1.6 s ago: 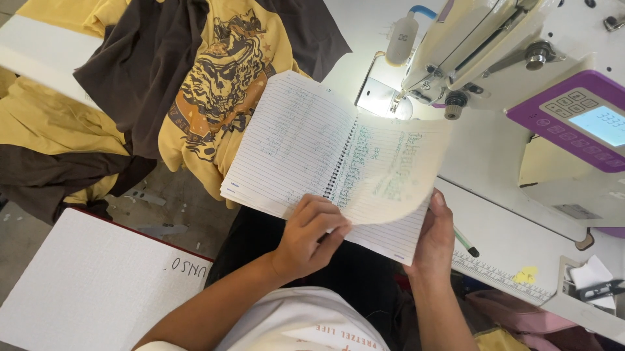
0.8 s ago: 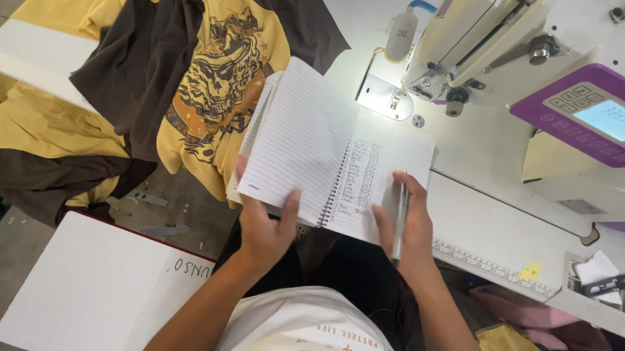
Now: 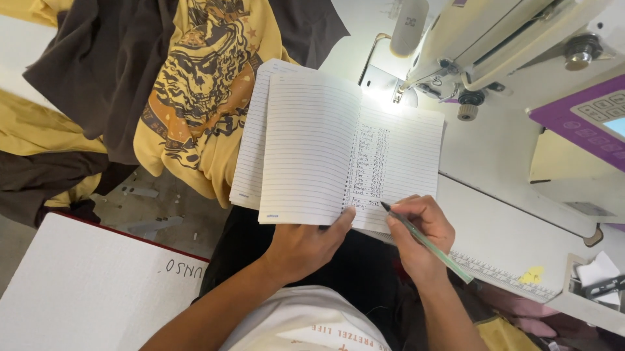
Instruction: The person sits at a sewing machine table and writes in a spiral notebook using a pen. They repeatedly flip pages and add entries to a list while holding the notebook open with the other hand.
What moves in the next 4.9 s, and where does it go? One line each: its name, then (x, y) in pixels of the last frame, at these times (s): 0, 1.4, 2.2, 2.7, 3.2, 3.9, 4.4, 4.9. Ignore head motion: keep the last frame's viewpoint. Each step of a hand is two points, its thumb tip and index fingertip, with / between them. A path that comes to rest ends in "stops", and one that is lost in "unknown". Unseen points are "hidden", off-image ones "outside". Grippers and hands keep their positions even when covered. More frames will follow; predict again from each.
spiral notebook: (342, 154) (340, 157) (343, 156) (341, 156) (339, 155) (334, 158) (326, 171) (325, 166)
green pen with black cap: (428, 244) (427, 248) (427, 253) (428, 254) (430, 254) (448, 246) (414, 196) (438, 223)
left hand: (346, 224)/(364, 206) (343, 229)/(358, 212) (348, 225)/(352, 214) (347, 226)/(352, 215) (346, 223)/(351, 213) (335, 228)/(348, 214) (302, 223)/(298, 186) (332, 223)/(334, 188)
right hand: (389, 217)/(394, 210) (380, 220)/(381, 224) (386, 223)/(385, 228) (388, 224)/(385, 229) (390, 223)/(389, 230) (404, 219)/(403, 219) (381, 171)/(384, 145) (420, 187)/(391, 170)

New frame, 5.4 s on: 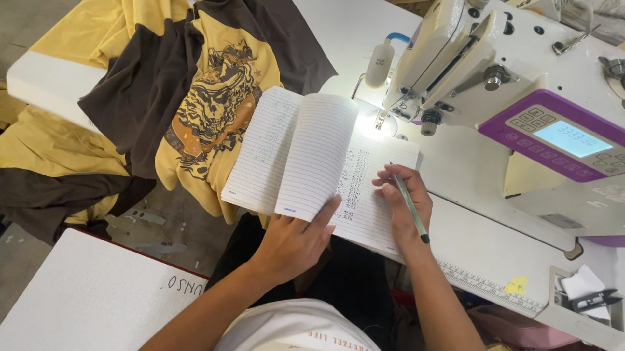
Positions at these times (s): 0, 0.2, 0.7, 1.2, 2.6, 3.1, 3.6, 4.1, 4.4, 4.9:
green pen with black cap: (409, 203) (419, 201) (420, 198) (427, 201) (444, 200) (435, 198) (436, 198) (437, 199) (445, 202) (439, 198)
left hand: (331, 225)/(346, 199) (341, 235)/(355, 216) (280, 212)/(236, 177) (286, 201)/(239, 165) (370, 268)/(373, 225) (294, 204)/(249, 165) (300, 184)/(274, 149) (346, 207)/(335, 162) (370, 255)/(372, 232) (297, 198)/(265, 159)
right hand: (387, 183)/(386, 169) (404, 182)/(393, 165) (387, 185)/(400, 167) (396, 182)/(405, 167) (426, 174)/(415, 164) (397, 183)/(412, 161) (398, 183)/(412, 160) (400, 181)/(413, 159) (428, 175)/(417, 167) (401, 181)/(415, 160)

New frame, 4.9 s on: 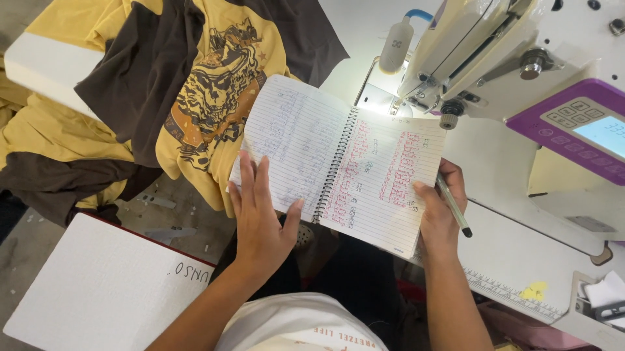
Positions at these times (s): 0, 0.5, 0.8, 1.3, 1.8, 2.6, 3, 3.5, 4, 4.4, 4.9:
left hand: (298, 199)/(264, 157) (322, 184)/(318, 149) (396, 281)/(400, 243) (300, 202)/(264, 163) (321, 207)/(294, 151) (307, 211)/(273, 171) (312, 212)/(308, 173) (397, 319)/(402, 317) (380, 279)/(386, 249) (297, 214)/(249, 173) (318, 210)/(291, 167)
right hand: (411, 183)/(427, 161) (413, 186)/(428, 161) (442, 176)/(432, 166) (410, 187)/(428, 163) (412, 189)/(427, 163) (414, 189)/(430, 168) (411, 192)/(428, 164) (419, 180)/(431, 168) (421, 180)/(430, 167) (409, 187)/(428, 163) (411, 189)/(427, 163)

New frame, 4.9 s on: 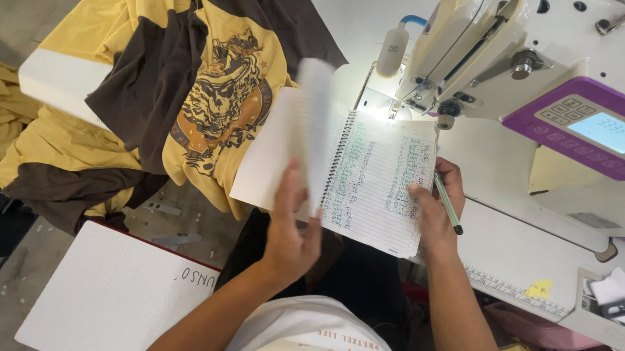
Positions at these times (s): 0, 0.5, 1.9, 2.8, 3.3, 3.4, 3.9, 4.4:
spiral notebook: (334, 170) (334, 171) (339, 170) (340, 165) (342, 166) (342, 165) (349, 165) (352, 169)
green pen with black cap: (445, 200) (444, 200) (450, 195) (412, 225) (408, 248) (408, 248) (468, 218) (461, 217)
left hand: (317, 211)/(290, 169) (388, 307)/(395, 306) (385, 272)/(377, 276) (340, 203)/(339, 200) (343, 204)/(346, 199) (342, 206)/(345, 200) (367, 230)/(358, 235) (395, 253)/(406, 244)
right hand: (410, 189)/(425, 163) (411, 180)/(428, 168) (411, 180)/(429, 164) (390, 212)/(412, 187) (389, 219)/(409, 185) (389, 219)/(409, 184) (458, 194)/(454, 176) (426, 201)/(453, 179)

